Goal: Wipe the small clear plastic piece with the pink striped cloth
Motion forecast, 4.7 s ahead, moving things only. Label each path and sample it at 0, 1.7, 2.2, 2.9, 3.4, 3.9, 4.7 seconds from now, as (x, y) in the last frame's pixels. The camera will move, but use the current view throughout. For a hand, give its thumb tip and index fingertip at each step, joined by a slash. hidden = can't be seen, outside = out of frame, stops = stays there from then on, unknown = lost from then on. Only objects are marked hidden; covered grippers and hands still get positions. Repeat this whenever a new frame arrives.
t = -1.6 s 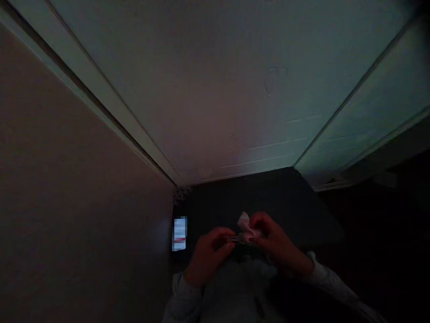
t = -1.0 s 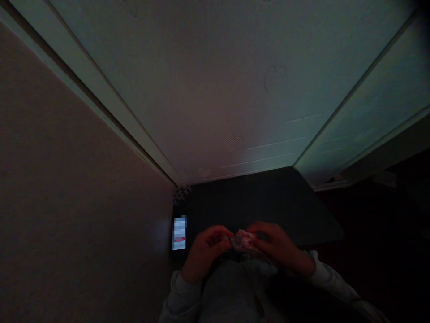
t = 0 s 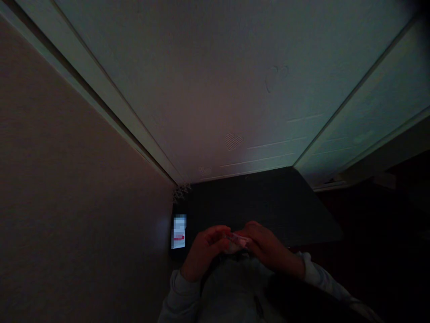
small clear stemmed cup: (234, 239) (226, 240) (227, 249) (231, 248) (231, 235) (226, 244) (227, 241)
pink striped cloth: (240, 242) (235, 242) (241, 252) (248, 265) (243, 245) (238, 246) (239, 243)
left hand: (230, 241)/(231, 231) (220, 229)/(225, 229) (214, 232)/(219, 247) (220, 234)/(224, 242) (221, 224)/(224, 236) (217, 232)/(218, 249) (219, 230)/(216, 248)
right hand: (244, 240)/(233, 240) (233, 240)/(238, 244) (236, 246)/(238, 254) (233, 248)/(238, 261) (237, 237)/(242, 246) (235, 244)/(239, 245) (240, 239)/(239, 243)

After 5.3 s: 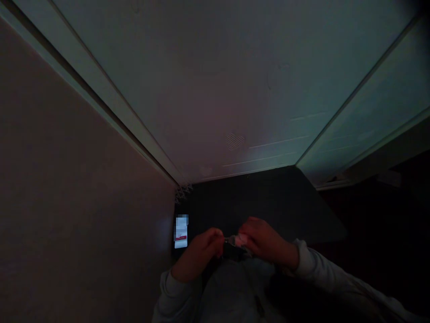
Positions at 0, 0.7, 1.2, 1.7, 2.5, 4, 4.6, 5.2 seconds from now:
small clear stemmed cup: (231, 240) (232, 240) (233, 239) (232, 232) (231, 230) hidden hidden hidden
pink striped cloth: (242, 241) (243, 240) (245, 242) (246, 243) (243, 236) hidden hidden (270, 203)
left hand: (224, 238)/(226, 243) (226, 244)/(228, 235) (227, 247)/(230, 234) (225, 234)/(222, 215) (229, 227)/(229, 229) unknown

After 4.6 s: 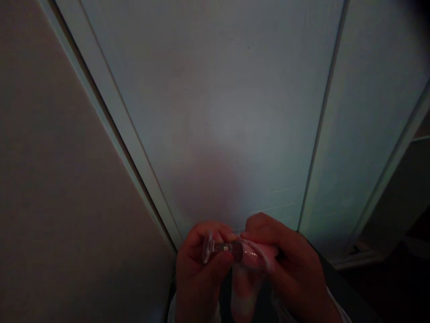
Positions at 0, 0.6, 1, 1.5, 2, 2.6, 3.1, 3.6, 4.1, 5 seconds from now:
small clear stemmed cup: (234, 251) (222, 248) (219, 216) (219, 192) (221, 200) (219, 217) (220, 211) (228, 212) (235, 226) (232, 229)
pink striped cloth: (254, 267) (243, 257) (240, 213) (230, 193) (233, 194) (233, 216) (235, 216) (244, 231) (258, 253) (256, 257)
left hand: (229, 252)/(223, 246) (221, 251)/(213, 247) (214, 214)/(208, 217) unknown
right hand: (247, 253)/(242, 247) (235, 241)/(229, 245) (244, 200)/(229, 204) (228, 187)/(221, 191) (230, 201)/(229, 207) (233, 221)/(223, 233) (230, 211)/(229, 219) (240, 211)/(236, 215) (247, 226)/(238, 229) (246, 230)/(239, 229)

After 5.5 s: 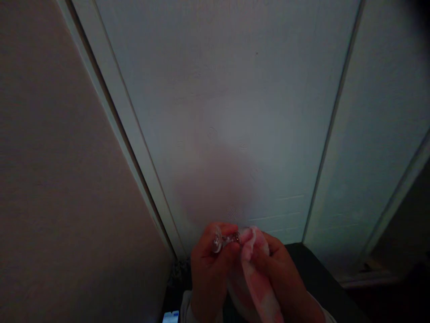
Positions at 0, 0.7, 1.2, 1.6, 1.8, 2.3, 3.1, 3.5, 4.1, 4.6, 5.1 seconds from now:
small clear stemmed cup: (231, 239) (237, 242) (235, 245) (232, 259) (225, 258) (219, 250) (225, 218) (218, 217) (221, 225) (223, 231) (233, 245)
pink striped cloth: (254, 272) (260, 278) (258, 271) (255, 276) (247, 275) (239, 265) (238, 237) (234, 225) (234, 237) (234, 235) (251, 254)
left hand: (236, 240)/(235, 233) (243, 251)/(245, 240) (243, 251)/(245, 240) (245, 277)/(238, 253) (236, 277)/(232, 255) (228, 261)/(221, 249) (215, 231)/(214, 214) (215, 226)/(210, 212) (210, 227)/(207, 236) (222, 251)/(215, 231) (231, 269)/(226, 255)
right hand: (246, 246)/(239, 245) (248, 256)/(244, 256) (246, 255)/(243, 253) (239, 273)/(240, 276) (231, 274)/(233, 277) (227, 264)/(227, 276) (236, 212)/(232, 224) (228, 210)/(227, 219) (226, 229)/(232, 235) (234, 227)/(231, 231) (251, 245)/(245, 249)

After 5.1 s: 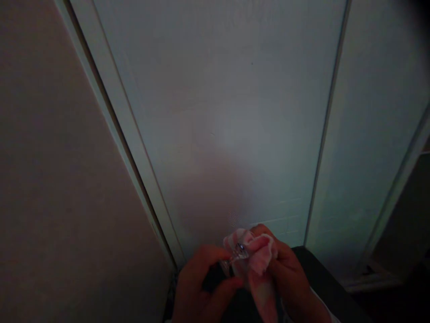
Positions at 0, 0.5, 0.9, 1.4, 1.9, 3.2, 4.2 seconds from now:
small clear stemmed cup: (238, 252) (243, 262) (239, 279) (210, 294) (198, 295) (278, 266) (196, 282)
pink striped cloth: (256, 260) (254, 271) (248, 284) (223, 304) (212, 305) (294, 270) (210, 286)
left hand: (237, 278)/(232, 263) (243, 294)/(239, 273) (237, 317)/(238, 293) outside/(206, 302) outside/(194, 298) (284, 296)/(270, 273) (179, 316)/(188, 287)
right hand: (256, 251)/(250, 256) (261, 260)/(247, 268) (253, 283)/(246, 289) (225, 299)/(219, 306) (213, 296)/(208, 302) (294, 266)/(286, 278) (207, 285)/(206, 294)

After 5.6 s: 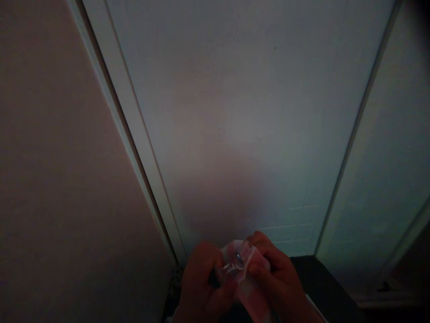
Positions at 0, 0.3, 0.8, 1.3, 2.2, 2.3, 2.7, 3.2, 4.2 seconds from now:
small clear stemmed cup: (234, 265) (235, 268) (236, 261) (236, 262) (244, 266) (242, 264) (237, 262) (241, 268) (238, 284)
pink striped cloth: (249, 274) (248, 276) (251, 283) (249, 265) (268, 287) (264, 284) (255, 291) (251, 272) (245, 270)
left hand: (233, 281)/(222, 285) (229, 268)/(220, 287) (219, 249)/(219, 278) (232, 267)/(226, 280) (248, 273)/(241, 267) (243, 271)/(240, 269) (235, 268)/(242, 274) (236, 268)/(238, 263) (239, 289)/(246, 271)
right hand: (247, 264)/(250, 275) (249, 273)/(253, 284) (254, 269)/(249, 280) (251, 268)/(246, 270) (261, 270)/(260, 275) (259, 269)/(258, 273) (255, 272)/(248, 275) (259, 277)/(250, 273) (252, 291)/(247, 287)

